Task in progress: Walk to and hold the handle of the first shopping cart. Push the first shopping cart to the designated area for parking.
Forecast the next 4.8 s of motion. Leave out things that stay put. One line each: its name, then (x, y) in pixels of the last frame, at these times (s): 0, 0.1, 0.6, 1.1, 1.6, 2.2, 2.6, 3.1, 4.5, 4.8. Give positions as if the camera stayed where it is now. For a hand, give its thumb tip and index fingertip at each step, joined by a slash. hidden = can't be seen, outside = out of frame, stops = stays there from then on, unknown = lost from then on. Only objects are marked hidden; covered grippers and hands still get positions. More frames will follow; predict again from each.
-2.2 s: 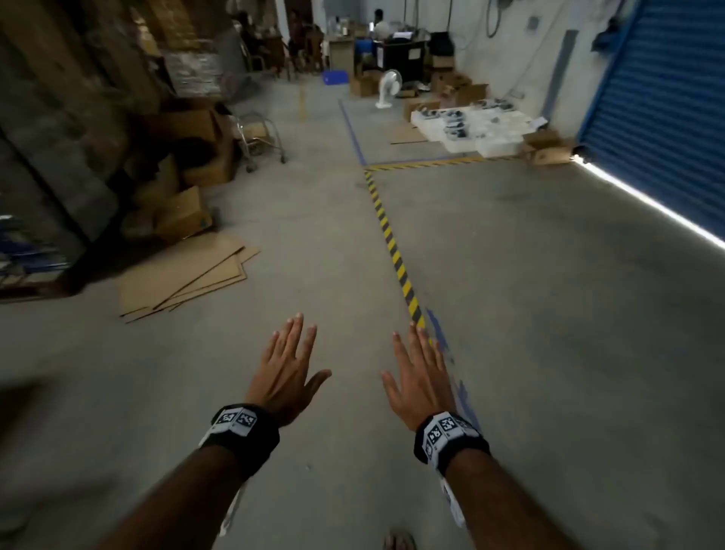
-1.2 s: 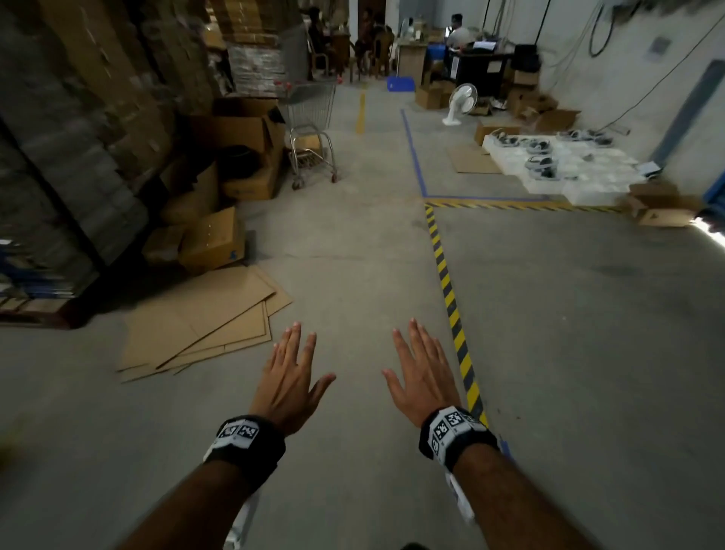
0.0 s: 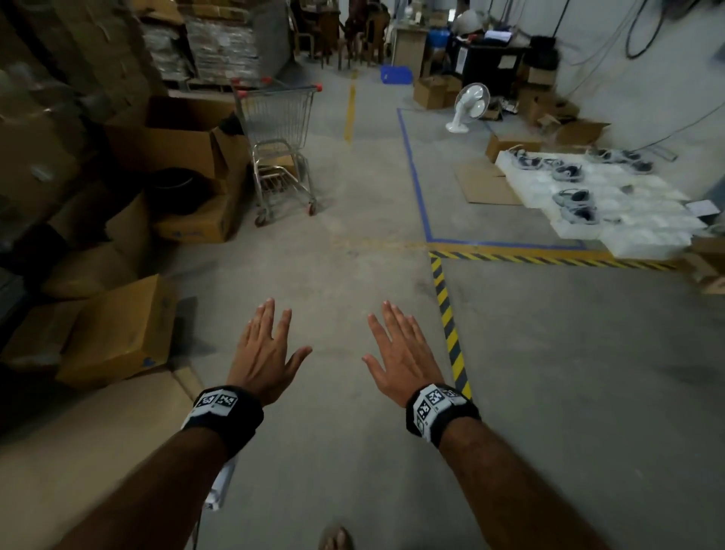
wire shopping cart with orange corners: (275, 141) (275, 141) (275, 141) (275, 141) (275, 141) (275, 141) (268, 136) (270, 135) (283, 145) (290, 149)
left hand: (309, 342)/(285, 309) (323, 303)/(303, 273) (309, 196)/(295, 184) (289, 147)/(277, 140) (274, 99)/(266, 91) (276, 85)/(268, 71) (269, 97)/(265, 85) (273, 93)/(267, 85) (332, 101)/(321, 93) (352, 103)/(340, 95)
right hand: (366, 356)/(373, 314) (373, 322)/(382, 285) (349, 211)/(355, 190) (319, 155)/(323, 140) (304, 111)/(309, 99) (296, 82)/(297, 70) (292, 95)/(289, 82) (297, 95)/(287, 82) (349, 97)/(333, 87) (364, 97)/(349, 89)

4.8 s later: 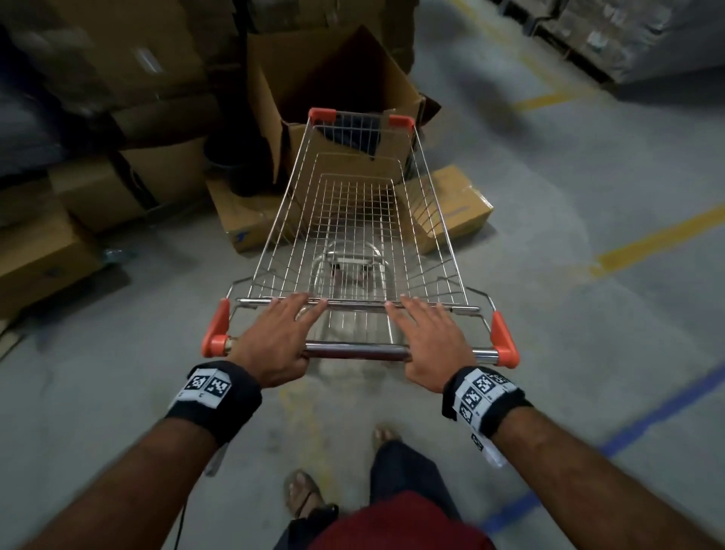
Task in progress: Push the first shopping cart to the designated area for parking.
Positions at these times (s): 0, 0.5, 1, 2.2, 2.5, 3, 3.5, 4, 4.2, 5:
wire shopping cart with orange corners: (355, 238) (357, 262) (350, 288) (276, 348) (234, 356) (144, 380) (14, 408) outside outside outside
left hand: (301, 357)/(323, 299) (392, 416)/(397, 349) (482, 468)/(462, 398) (513, 369)/(456, 371) (452, 374)/(395, 371) (336, 346)/(272, 350) (172, 331)/(94, 342) outside outside outside
right hand: (412, 359)/(390, 300) (493, 396)/(462, 331) (561, 410)/(517, 356) (498, 305)/(453, 295) (442, 300)/(392, 295) (319, 262)/(265, 270) (154, 259)/(81, 269) outside outside outside

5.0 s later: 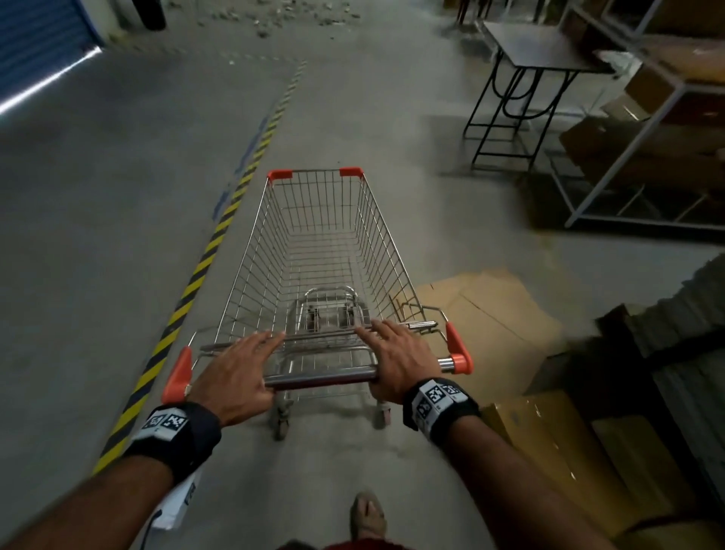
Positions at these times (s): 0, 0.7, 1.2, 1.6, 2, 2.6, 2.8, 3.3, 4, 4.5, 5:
wire shopping cart with orange corners: (323, 279) (303, 144) (306, 92) (316, 63) (319, 40) (322, 14) (324, 6) outside outside outside outside
left hand: (269, 389)/(282, 329) (276, 209)/(283, 176) (282, 142)/(287, 121) (295, 107)/(298, 87) (302, 79)/(304, 64) (313, 44)/(311, 35) (315, 35)/(314, 25) (314, 20)/(311, 13) (295, 4)/outside outside outside
right hand: (372, 373)/(357, 318) (344, 205)/(333, 172) (335, 138)/(329, 115) (342, 101)/(335, 81) (344, 73)/(337, 57) (347, 40)/(339, 28) (347, 30)/(339, 18) (341, 15)/(332, 4) outside outside outside

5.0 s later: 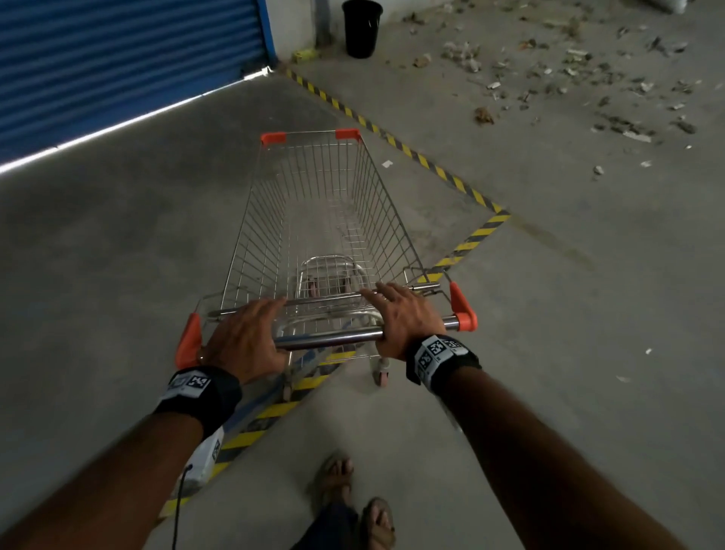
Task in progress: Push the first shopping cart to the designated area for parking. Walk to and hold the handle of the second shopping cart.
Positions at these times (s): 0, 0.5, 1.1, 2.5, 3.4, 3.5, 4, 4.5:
wire shopping cart with orange corners: (322, 244) (319, 216) (335, 218) hidden hidden hidden hidden hidden
left hand: (285, 359)/(281, 301) (290, 320)/(286, 273) (335, 318)/(323, 262) outside outside outside outside outside
right hand: (374, 338)/(363, 285) (375, 303)/(365, 252) (393, 301)/(393, 250) outside outside outside outside outside

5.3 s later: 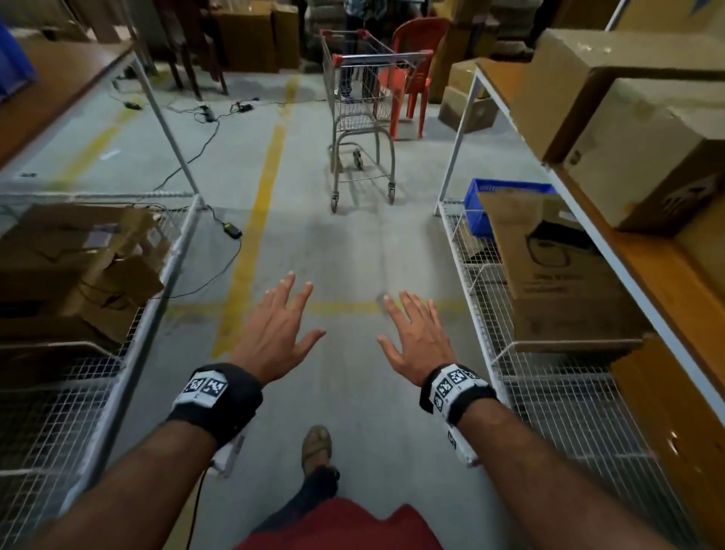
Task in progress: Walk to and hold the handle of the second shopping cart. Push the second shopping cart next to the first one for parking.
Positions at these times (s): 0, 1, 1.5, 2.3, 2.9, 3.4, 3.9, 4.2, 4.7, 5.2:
wire shopping cart with orange corners: (361, 104) (361, 104) (361, 104) (349, 104) (329, 92) (313, 97) (291, 108) (293, 119) (305, 142) (321, 159)
left hand: (324, 330)/(306, 286) (379, 97)/(368, 87) (374, 66)/(368, 50) (372, 63)/(362, 54) (362, 48)/(350, 43) (360, 51)/(347, 40) (369, 42)/(349, 40) (380, 45)/(361, 42) (395, 48)/(378, 52) (386, 54)/(377, 60)
right hand: (382, 338)/(388, 298) (408, 112)/(414, 95) (397, 75)/(401, 59) (397, 67)/(390, 53) (384, 54)/(374, 43) (381, 45)/(366, 40) (376, 42)/(357, 39) (376, 39)/(360, 39) (379, 42)/(367, 45) (363, 45)/(356, 51)

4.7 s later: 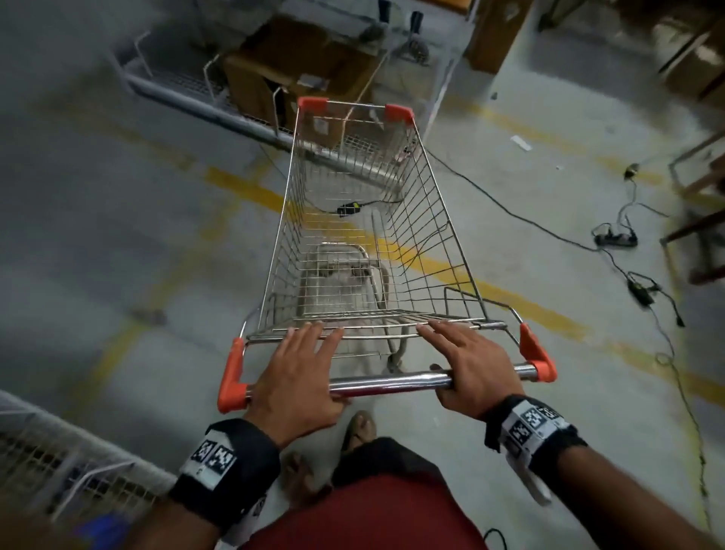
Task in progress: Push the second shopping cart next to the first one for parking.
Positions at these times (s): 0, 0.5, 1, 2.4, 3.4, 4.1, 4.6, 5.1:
wire shopping cart with orange corners: (353, 244) (274, 230) (188, 216) outside outside outside outside outside
left hand: (355, 398)/(342, 324) (336, 352)/(298, 300) (274, 302)/(224, 269) outside outside outside outside outside
right hand: (435, 379)/(420, 330) (402, 305)/(370, 270) (327, 248)/(288, 222) (42, 107)/outside outside outside outside outside

